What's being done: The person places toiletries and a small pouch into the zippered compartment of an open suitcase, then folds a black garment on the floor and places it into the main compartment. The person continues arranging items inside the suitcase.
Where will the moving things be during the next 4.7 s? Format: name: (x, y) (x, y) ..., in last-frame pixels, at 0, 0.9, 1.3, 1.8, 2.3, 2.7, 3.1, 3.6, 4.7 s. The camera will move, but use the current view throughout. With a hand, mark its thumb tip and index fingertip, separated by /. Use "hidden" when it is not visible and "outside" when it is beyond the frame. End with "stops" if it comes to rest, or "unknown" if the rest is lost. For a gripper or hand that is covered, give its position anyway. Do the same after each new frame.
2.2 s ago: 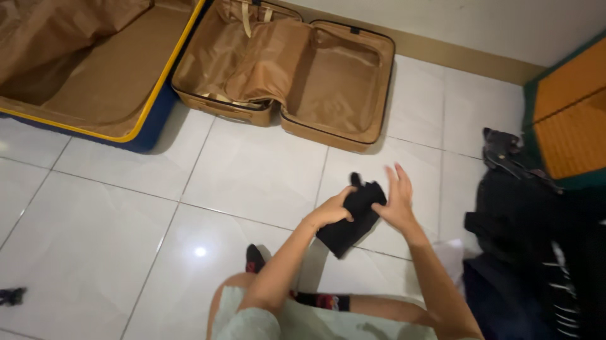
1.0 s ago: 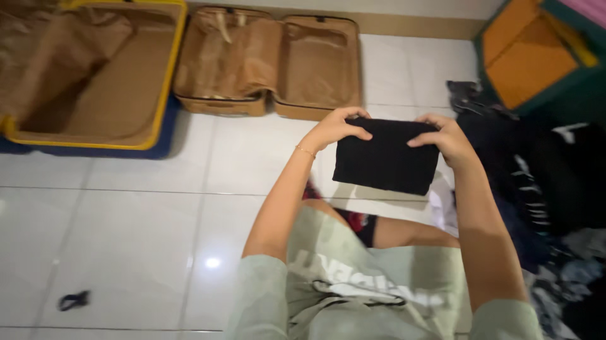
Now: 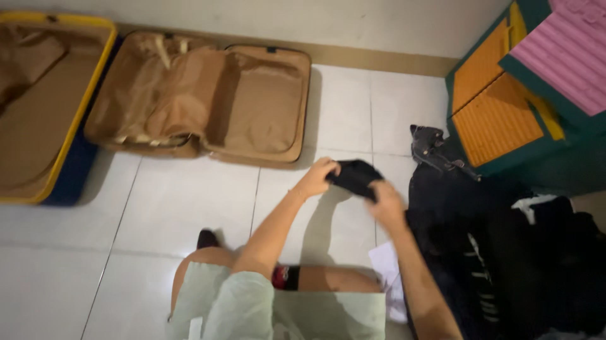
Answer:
folded black garment: (357, 178) (348, 203) (348, 195) (342, 190) (339, 197) (342, 192) (344, 192) (292, 130) (314, 159)
small tan suitcase: (202, 98) (202, 98) (202, 98) (202, 98) (202, 98) (202, 98) (202, 98) (224, 106) (237, 134)
left hand: (329, 181)/(336, 175) (335, 171)/(339, 162) (329, 185)/(325, 178) (324, 222)/(326, 217) (307, 214)/(306, 211) (337, 194)/(319, 187) (332, 190)/(337, 166) (248, 157)/(242, 152) (267, 176)/(263, 181)
right hand: (368, 199)/(373, 185) (369, 178)/(370, 178) (375, 190)/(375, 184) (361, 223)/(366, 224) (369, 222)/(368, 220) (338, 192)/(343, 174) (356, 187)/(356, 153) (299, 129)/(311, 120) (317, 151)/(317, 147)

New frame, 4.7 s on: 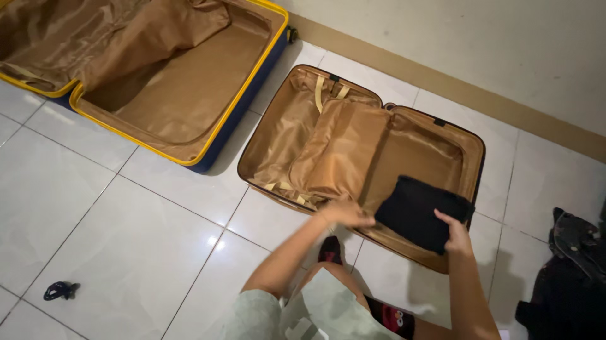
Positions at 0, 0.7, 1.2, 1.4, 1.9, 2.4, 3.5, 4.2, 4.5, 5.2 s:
folded black garment: (422, 213) (418, 207) (487, 182) (517, 185) (473, 168) (333, 158) (317, 174) (299, 163) (307, 169) (303, 167)
small tan suitcase: (362, 165) (363, 172) (360, 165) (363, 167) (386, 173) stops
left hand: (373, 217)/(362, 217) (324, 151)/(323, 150) (423, 171)/(421, 170) (424, 199)/(426, 197) (392, 201)/(397, 201) (294, 194)/(295, 193) (298, 171)/(292, 154) (305, 174)/(303, 159) (311, 199)/(300, 150) (319, 190)/(293, 153)
right hand: (435, 210)/(433, 203) (433, 205)/(442, 195) (502, 191)/(521, 181) (528, 193)/(564, 187) (487, 180)/(497, 159) (347, 155)/(346, 150) (328, 193)/(347, 190) (313, 151)/(310, 144) (326, 150)/(327, 147) (316, 142)/(324, 139)

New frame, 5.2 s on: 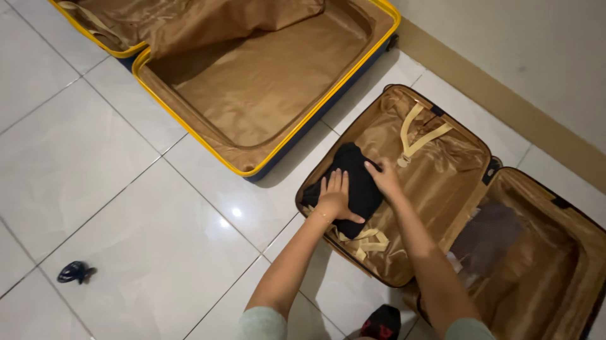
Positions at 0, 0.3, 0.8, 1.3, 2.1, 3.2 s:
folded black garment: (347, 189) (347, 199) (346, 205) (344, 191) (344, 191) hidden
small tan suitcase: (454, 225) (454, 225) (454, 225) (446, 242) (450, 201) (520, 316)
left hand: (360, 223)/(341, 172) (368, 169)/(358, 162) (349, 167)/(347, 149) (354, 277)/(363, 256) (355, 221)/(358, 205) outside
right hand: (368, 165)/(377, 164) (356, 201)/(367, 180) (352, 233)/(367, 192) (380, 295)/(406, 264) (399, 243)/(405, 218) outside

